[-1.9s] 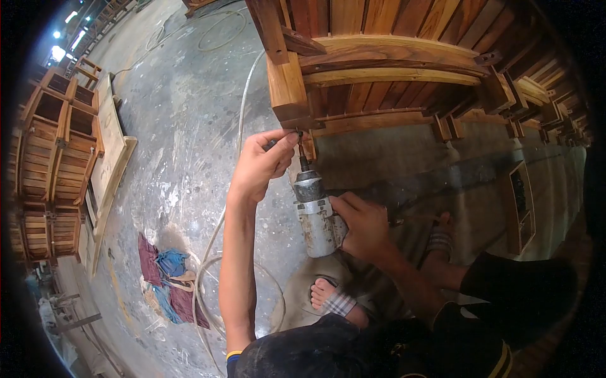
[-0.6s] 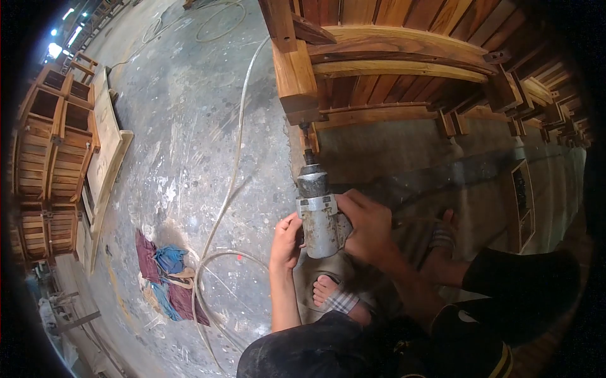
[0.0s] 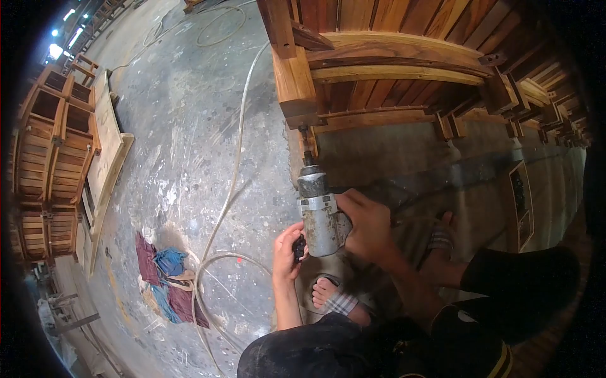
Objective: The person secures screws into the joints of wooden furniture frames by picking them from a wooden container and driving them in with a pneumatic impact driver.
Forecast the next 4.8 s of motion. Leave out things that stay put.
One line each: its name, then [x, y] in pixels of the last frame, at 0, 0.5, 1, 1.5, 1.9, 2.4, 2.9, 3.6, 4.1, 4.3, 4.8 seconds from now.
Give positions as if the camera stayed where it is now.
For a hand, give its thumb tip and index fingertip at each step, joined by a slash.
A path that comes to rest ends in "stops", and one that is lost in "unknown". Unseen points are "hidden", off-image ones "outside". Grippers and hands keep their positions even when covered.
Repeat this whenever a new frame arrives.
silver pneumatic impact driver: [320, 215] [318, 215] [319, 214] [318, 214] [316, 214] [316, 213] [316, 212] [319, 217] [324, 246] [324, 248] [334, 235]
handful of black pads and screws: [299, 248] [300, 251] [304, 253] [304, 255] [303, 256] [302, 253] [306, 258] [279, 226] [270, 177] [276, 187] [286, 204]
screw with black round pad: hidden hidden hidden hidden hidden hidden hidden hidden [283, 143] [278, 143] [302, 126]
left hand: [296, 230]/[303, 223] [300, 231]/[309, 223] [306, 231]/[315, 225] [307, 233]/[314, 229] [308, 232]/[313, 228] [302, 232]/[309, 230] [304, 233]/[312, 235] [274, 198]/[285, 200] [272, 129]/[285, 150] [282, 134]/[287, 160] [281, 178]/[296, 173]
right hand: [340, 224]/[332, 201] [332, 225]/[332, 202] [333, 225]/[330, 200] [330, 225]/[329, 199] [330, 226]/[328, 200] [330, 225]/[327, 200] [328, 224]/[330, 202] [328, 229]/[327, 202] [341, 255]/[329, 227] [342, 256]/[329, 228] [349, 245]/[342, 212]

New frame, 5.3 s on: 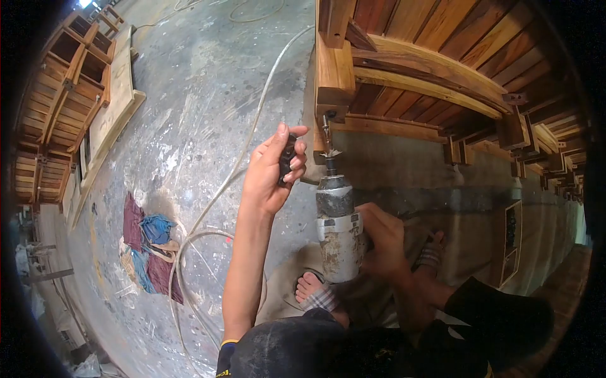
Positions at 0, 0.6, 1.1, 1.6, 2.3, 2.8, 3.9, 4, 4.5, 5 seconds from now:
silver pneumatic impact driver: [339, 232] [331, 236] [332, 241] [340, 232] [337, 217] [338, 210] [337, 210] [338, 210] [338, 210] [334, 212]
handful of black pads and screws: [287, 157] [290, 144] [291, 148] [304, 142] [309, 117] [311, 115] [311, 113] [311, 113] [303, 197] [299, 244]
screw with black round pad: [325, 122] [306, 130] [306, 129] [323, 123] [337, 112] stops
left hand: [284, 126]/[303, 131] [290, 110]/[307, 116] [300, 111]/[314, 135] [326, 103]/[330, 125] [349, 106]/[343, 124] [351, 105]/[345, 117] [352, 104]/[346, 115] [353, 103]/[347, 115] [321, 117]/[328, 132] [302, 225]/[308, 220]
right hand: [353, 241]/[350, 213] [345, 251]/[344, 217] [345, 256]/[342, 221] [356, 249]/[352, 215] [353, 239]/[352, 201] [360, 226]/[354, 193] [357, 229]/[353, 194] [357, 228]/[353, 194] [359, 226]/[354, 193] [345, 228]/[348, 193]

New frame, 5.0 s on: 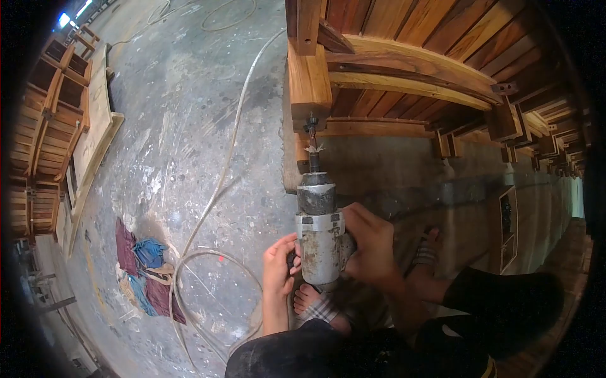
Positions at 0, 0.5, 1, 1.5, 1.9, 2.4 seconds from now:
handful of black pads and screws: [291, 261] [292, 264] [299, 262] [298, 266] stops
left hand: [291, 242]/[297, 235] [296, 250]/[303, 241] [301, 247]/[307, 236] [302, 249]/[309, 239] [303, 250]/[311, 249] [301, 250]/[309, 248]

